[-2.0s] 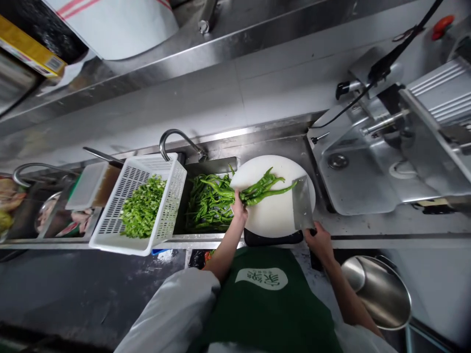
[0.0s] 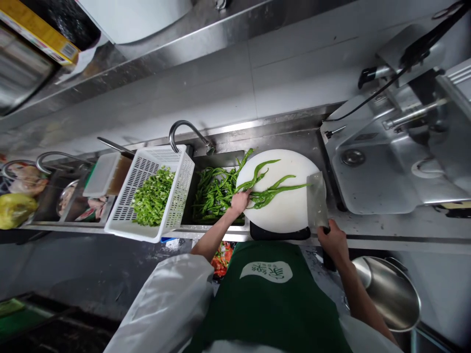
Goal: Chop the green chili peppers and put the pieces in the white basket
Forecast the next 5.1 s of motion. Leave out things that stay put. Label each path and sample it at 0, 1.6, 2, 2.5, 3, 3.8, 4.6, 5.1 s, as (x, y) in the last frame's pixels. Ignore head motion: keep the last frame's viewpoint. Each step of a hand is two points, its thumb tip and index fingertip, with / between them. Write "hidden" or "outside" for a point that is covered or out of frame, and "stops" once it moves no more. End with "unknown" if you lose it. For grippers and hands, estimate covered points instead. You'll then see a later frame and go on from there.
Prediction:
steel cleaver: (317, 206) (319, 205) (318, 206) (318, 205) (318, 204) (320, 203) (308, 199) (313, 199)
bunch of long green chili peppers: (263, 191) (269, 189) (270, 188) (271, 188) (270, 185) (277, 183) (270, 184) (270, 185)
left hand: (251, 197)/(250, 192) (250, 166)/(252, 156) (260, 175)/(262, 170) (234, 172)/(241, 167) (247, 180)/(263, 179) (272, 191)/(271, 176) (281, 200)/(288, 191) (288, 199)/(288, 195)

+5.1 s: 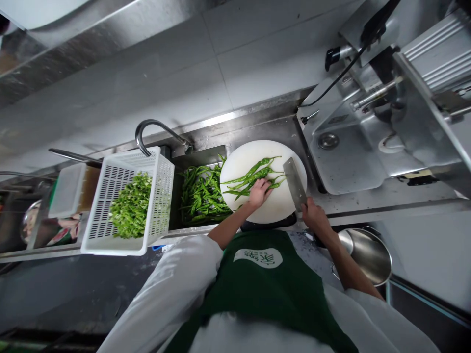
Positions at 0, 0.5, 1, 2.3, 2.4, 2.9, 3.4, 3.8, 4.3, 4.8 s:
steel cleaver: (295, 186) (293, 196) (291, 195) (295, 193) (295, 193) (289, 191) (283, 183) (285, 178) (277, 169) (340, 198)
bunch of long green chili peppers: (254, 178) (254, 179) (253, 179) (258, 181) (257, 181) (259, 185) (260, 187) (261, 185) (261, 186) (259, 188)
left hand: (272, 189)/(272, 186) (274, 188)/(277, 184) (273, 188)/(277, 185) (269, 177)/(273, 174) (269, 177)/(273, 175) (272, 178)/(273, 179) (272, 179)/(273, 179) (261, 166)/(265, 163) (262, 170)/(267, 167) (292, 170)/(285, 156)
right hand: (303, 206)/(305, 204) (309, 222)/(308, 222) (305, 218)/(306, 218) (307, 218)/(308, 219) (307, 218)/(309, 219) (303, 215)/(302, 214) (295, 201)/(295, 199) (296, 197)/(298, 197) (288, 188)/(288, 183) (340, 222)/(339, 224)

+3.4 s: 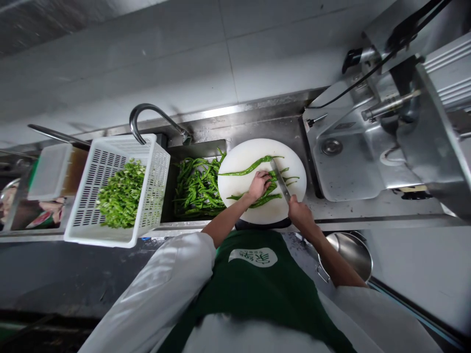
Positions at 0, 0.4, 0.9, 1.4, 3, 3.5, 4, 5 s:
steel cleaver: (282, 185) (285, 180) (278, 170) (337, 205) hidden (295, 189) (288, 191) (290, 180)
handful of chili stems: (291, 179) (291, 179) (291, 179) (291, 179) (185, 251) hidden hidden hidden
left hand: (271, 180)/(272, 179) (262, 166)/(266, 162) (262, 170)/(267, 167) (293, 173)/(287, 157) (195, 239)/(192, 243) (208, 211)/(211, 207) (264, 192)/(265, 190) (266, 175)/(259, 163)
right hand: (292, 204)/(292, 202) (294, 201)/(296, 201) (286, 191)/(287, 185) (334, 229)/(332, 231) unknown

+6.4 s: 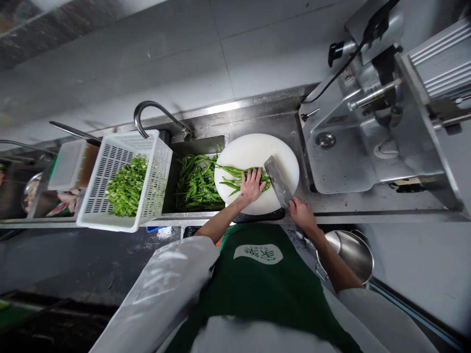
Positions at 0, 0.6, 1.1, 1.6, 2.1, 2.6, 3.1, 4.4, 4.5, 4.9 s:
bunch of long green chili peppers: (247, 179) (247, 177) (243, 175) (243, 173) (244, 175) (246, 175) (243, 170) (243, 180) stops
left hand: (265, 182)/(261, 168) (253, 190)/(252, 184) (252, 180)/(254, 167) (260, 168)/(253, 157) (260, 170)/(255, 158) (253, 196)/(252, 194) (245, 148)/(246, 141) (264, 181)/(262, 172) stops
right hand: (290, 203)/(289, 206) (282, 210)/(281, 210) (289, 208)/(288, 207) (291, 207)/(289, 207) (287, 205)/(291, 214) (288, 205)/(292, 213) (288, 206)/(292, 214) (285, 207)/(289, 215) (282, 207)/(287, 215) (277, 207)/(281, 215)

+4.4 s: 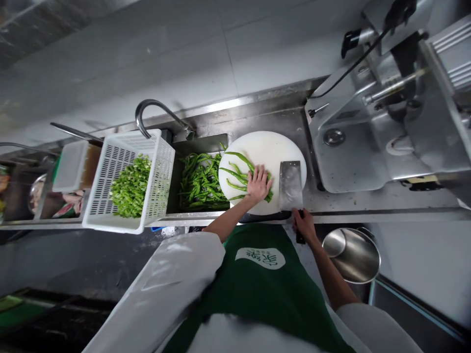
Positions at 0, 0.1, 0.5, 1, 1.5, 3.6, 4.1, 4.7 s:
steel cleaver: (291, 188) (289, 188) (284, 188) (281, 186) (278, 191) (285, 189) (283, 187) (275, 185)
bunch of long green chili peppers: (249, 179) (249, 179) (249, 180) (249, 179) (248, 182) (270, 183) stops
right hand: (292, 208)/(297, 216) (290, 207)/(294, 215) (284, 207)/(288, 215) (280, 207)/(282, 215) (279, 211)/(284, 219) (284, 209)/(287, 218) (283, 208)/(283, 215) (275, 209)/(279, 217)

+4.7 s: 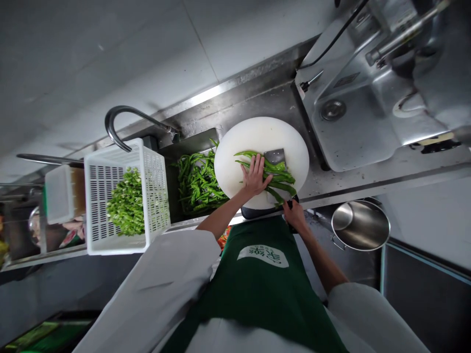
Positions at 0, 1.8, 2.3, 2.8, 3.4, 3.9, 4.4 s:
steel cleaver: (277, 175) (265, 168) (265, 166) (260, 163) (255, 156) (269, 150) (281, 148)
bunch of long green chili peppers: (270, 176) (268, 177) (267, 174) (267, 172) (268, 170) (271, 167) (272, 175)
left hand: (271, 175)/(264, 158) (256, 168)/(249, 151) (256, 168)/(248, 152) (256, 168)/(247, 152) (254, 167)/(249, 152) (254, 168)/(254, 155) (281, 164)/(276, 149)
right hand: (282, 200)/(287, 207) (268, 192)/(274, 202) (266, 192)/(269, 199) (267, 196)/(266, 193) (257, 184)/(258, 185) (278, 182)/(283, 181) (290, 180)/(296, 179)

